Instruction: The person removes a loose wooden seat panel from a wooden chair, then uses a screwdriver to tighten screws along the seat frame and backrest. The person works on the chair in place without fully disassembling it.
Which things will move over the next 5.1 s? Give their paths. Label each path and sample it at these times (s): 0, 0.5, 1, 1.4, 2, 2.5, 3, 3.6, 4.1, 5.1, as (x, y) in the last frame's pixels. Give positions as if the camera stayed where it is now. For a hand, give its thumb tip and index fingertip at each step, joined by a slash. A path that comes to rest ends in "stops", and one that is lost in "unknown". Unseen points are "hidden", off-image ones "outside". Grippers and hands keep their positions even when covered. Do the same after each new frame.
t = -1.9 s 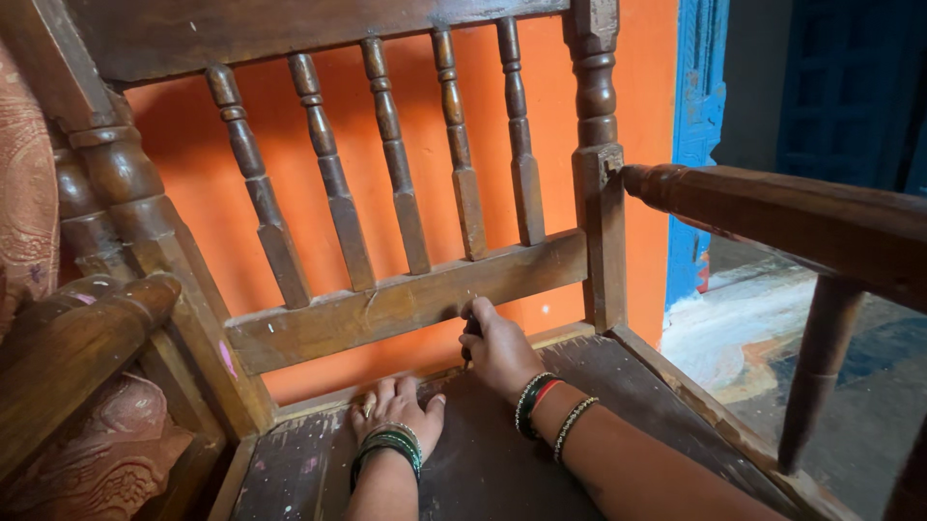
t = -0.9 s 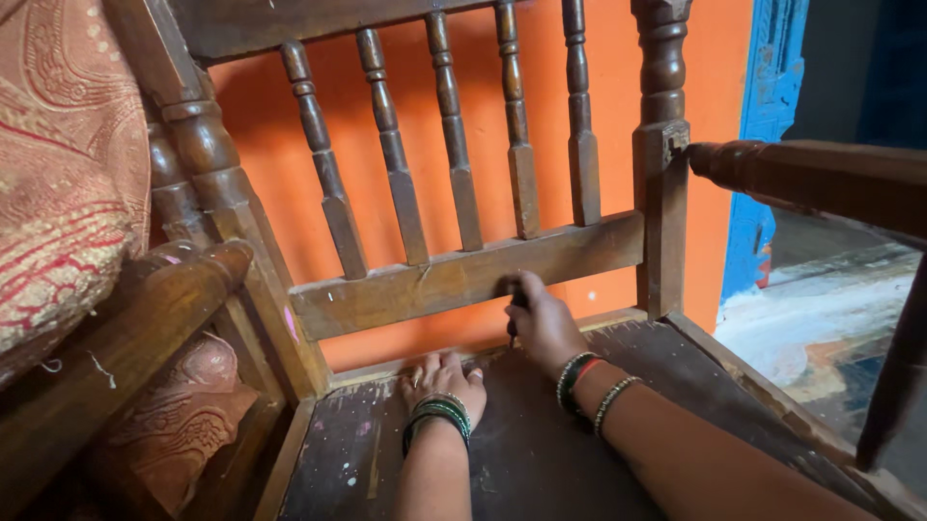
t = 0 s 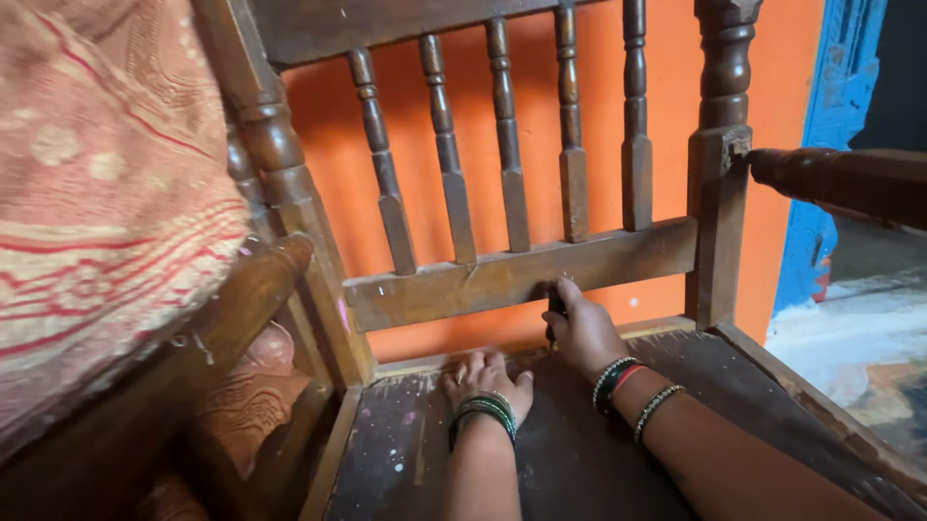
black-handled screwdriver: (555, 310) (517, 290) (518, 311) (533, 318) (549, 320) (547, 313) (744, 314) (730, 362) (729, 388) (704, 412)
left hand: (526, 377)/(489, 348) (530, 375)/(489, 340) (533, 381)/(490, 350) (530, 381)/(484, 344) (463, 389)/(417, 365) (466, 393)/(420, 368) (503, 426)/(450, 383) (449, 474)/(370, 448) (442, 486)/(365, 459) outside/(433, 462)
right hand: (546, 315)/(551, 288) (512, 303)/(521, 279) (508, 313)/(519, 289) (518, 323)/(534, 306) (534, 317)/(543, 317) (537, 304)/(549, 301) (714, 315)/(733, 319) (733, 382)/(745, 385) (742, 411)/(750, 404) (712, 439)/(722, 420)

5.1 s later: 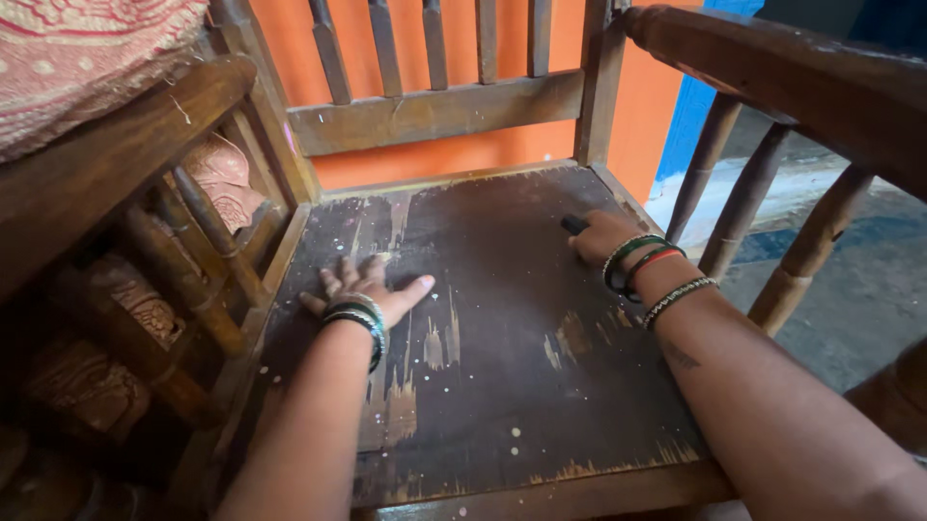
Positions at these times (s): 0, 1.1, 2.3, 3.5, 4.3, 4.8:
black-handled screwdriver: (575, 226) (555, 245) (657, 155) hidden (659, 226) (662, 233)
left hand: (426, 284)/(371, 254) (442, 277)/(389, 250) (447, 284)/(393, 258) unknown
right hand: (575, 241)/(588, 233) (556, 258)/(570, 240) (659, 170)/(662, 149) (656, 191)/(658, 190) (661, 186)/(666, 190) (664, 200)/(671, 206)

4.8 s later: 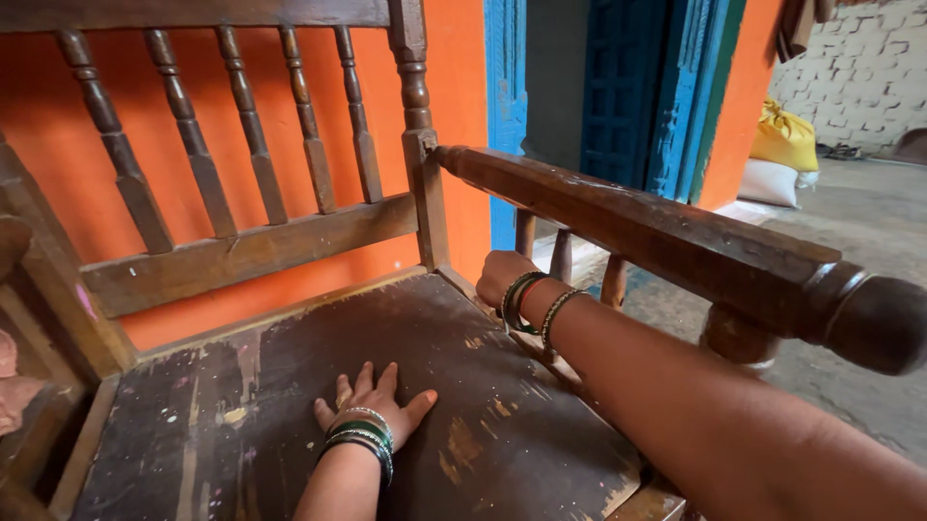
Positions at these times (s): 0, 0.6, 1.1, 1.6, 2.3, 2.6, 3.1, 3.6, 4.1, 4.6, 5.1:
black-handled screwdriver: (503, 317) (504, 314) (505, 315) (503, 316) (500, 318) (430, 290) (300, 353) (398, 323) (400, 342) stops
left hand: (432, 394)/(387, 364) (425, 391)/(382, 363) (425, 394)/(382, 366) (426, 398)/(383, 368) (421, 396)/(375, 366) (312, 407)/(253, 381) (246, 458)/(164, 451) (301, 435)/(236, 415) (307, 433)/(243, 413) (307, 430)/(243, 409) (321, 431)/(263, 408)
right hand: (496, 289)/(503, 293) (487, 272)/(495, 278) (488, 287)/(495, 286) (478, 296)/(487, 294) (479, 276)/(488, 277) (427, 277)/(437, 275) (289, 338)/(304, 331) (401, 327)/(403, 319) (405, 344)/(407, 333) (404, 341)/(406, 330) (408, 336)/(413, 328)

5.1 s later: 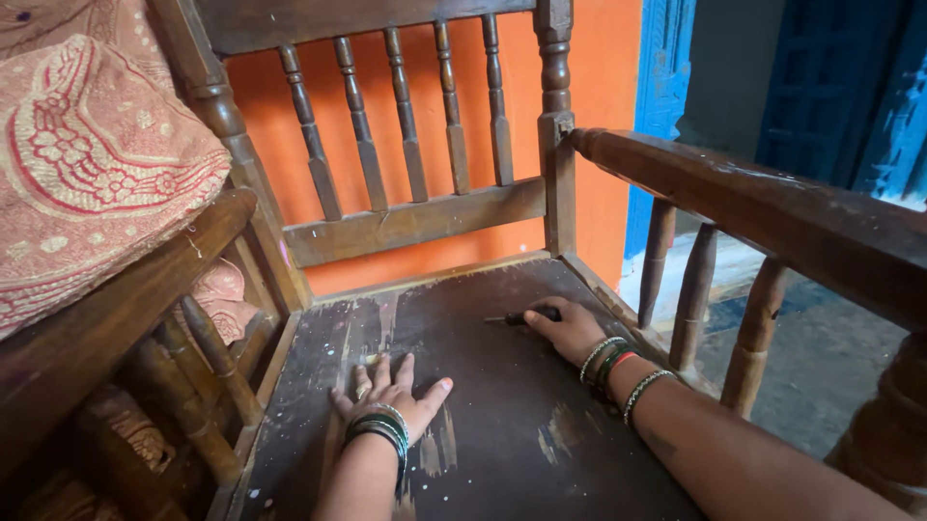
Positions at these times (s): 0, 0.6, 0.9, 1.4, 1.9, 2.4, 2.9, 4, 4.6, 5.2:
black-handled screwdriver: (524, 317) (526, 309) (511, 296) (486, 283) (492, 301) (507, 319) (541, 343) (669, 462) (663, 478) (665, 513)
left hand: (446, 382)/(403, 354) (449, 386)/(405, 352) (453, 385)/(411, 345) (457, 382)/(414, 334) (453, 352)/(408, 306) (467, 348)/(423, 301) (491, 402)/(441, 355) (579, 520)/(521, 417) outside/(534, 422) outside/(537, 423)
right hand: (530, 316)/(535, 309) (532, 306)/(536, 302) (514, 289)/(517, 284) (487, 274)/(491, 271) (499, 302)/(496, 292) (518, 322)/(515, 311) (555, 348)/(549, 329) (685, 468)/(659, 450) (672, 484)/(655, 466) outside/(657, 496)

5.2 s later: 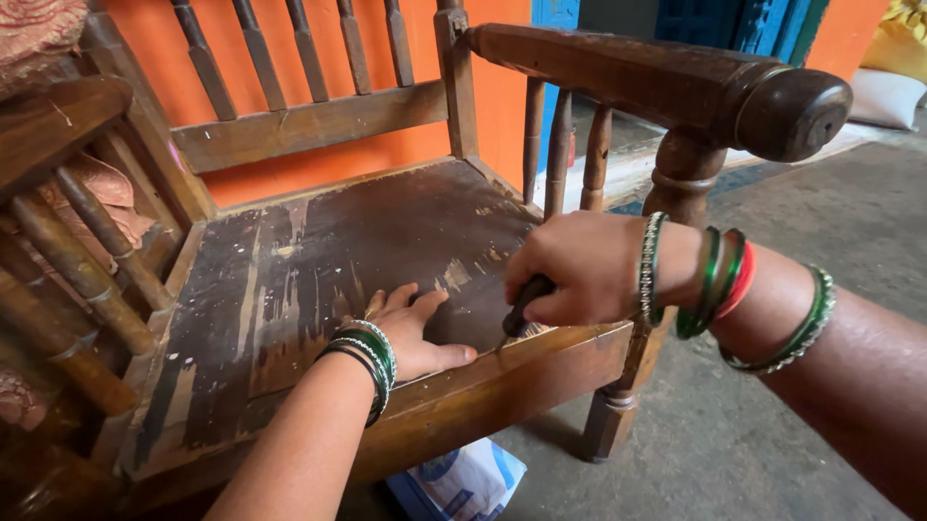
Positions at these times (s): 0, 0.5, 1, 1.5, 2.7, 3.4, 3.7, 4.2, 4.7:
black-handled screwdriver: (521, 311) (512, 327) (524, 306) (523, 304) (609, 281) (613, 282) (611, 277) (602, 279) (608, 271)
left hand: (472, 359)/(437, 292) (473, 366)/(440, 296) (474, 366)/(441, 298) (468, 365)/(443, 301) (518, 353)/(486, 281) (518, 351)/(489, 289) (519, 349)/(490, 289) (516, 352)/(492, 291) (518, 350)/(485, 287)
right hand: (537, 310)/(517, 304) (536, 324)/(513, 321) (537, 306)/(513, 296) (537, 303)/(516, 296) (634, 270)/(605, 282) (636, 280)/(613, 291) (629, 272)/(602, 279) (624, 278)/(605, 285) (629, 268)/(605, 275)

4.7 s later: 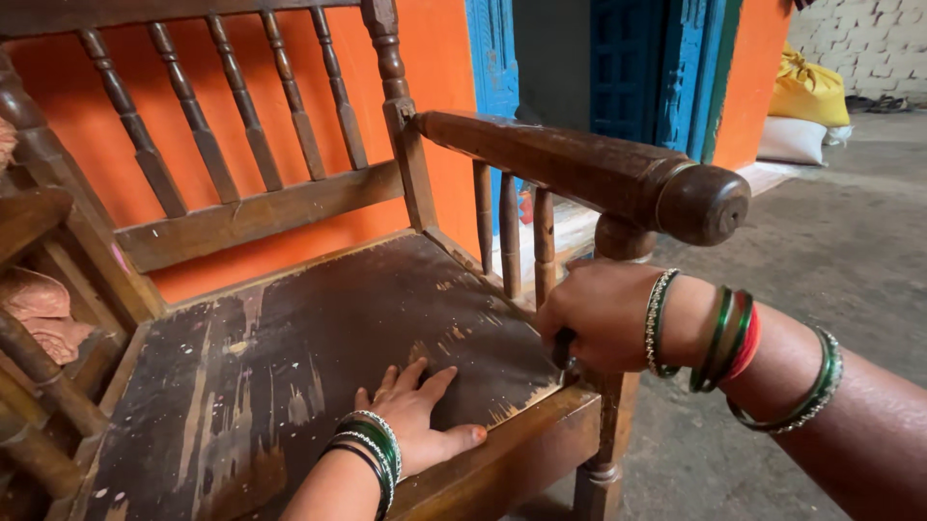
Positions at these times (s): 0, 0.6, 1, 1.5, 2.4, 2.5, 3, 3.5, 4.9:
black-handled screwdriver: (561, 352) (554, 367) (560, 355) hidden hidden hidden (528, 369) (513, 373) hidden
left hand: (483, 440)/(445, 369) (486, 438)/(448, 368) (485, 437)/(448, 368) (491, 440)/(451, 365) (491, 435)/(450, 362) (490, 435)/(450, 363) (465, 427)/(433, 358) (434, 406)/(399, 359) (428, 413)/(398, 361)
right hand: (580, 349)/(559, 355) (577, 363)/(561, 368) (574, 346)/(552, 354) (546, 418)/(550, 405) (559, 422)/(557, 415) (570, 385)/(563, 386) (544, 370)/(520, 366) (531, 385)/(505, 377) (500, 469)/(501, 452)

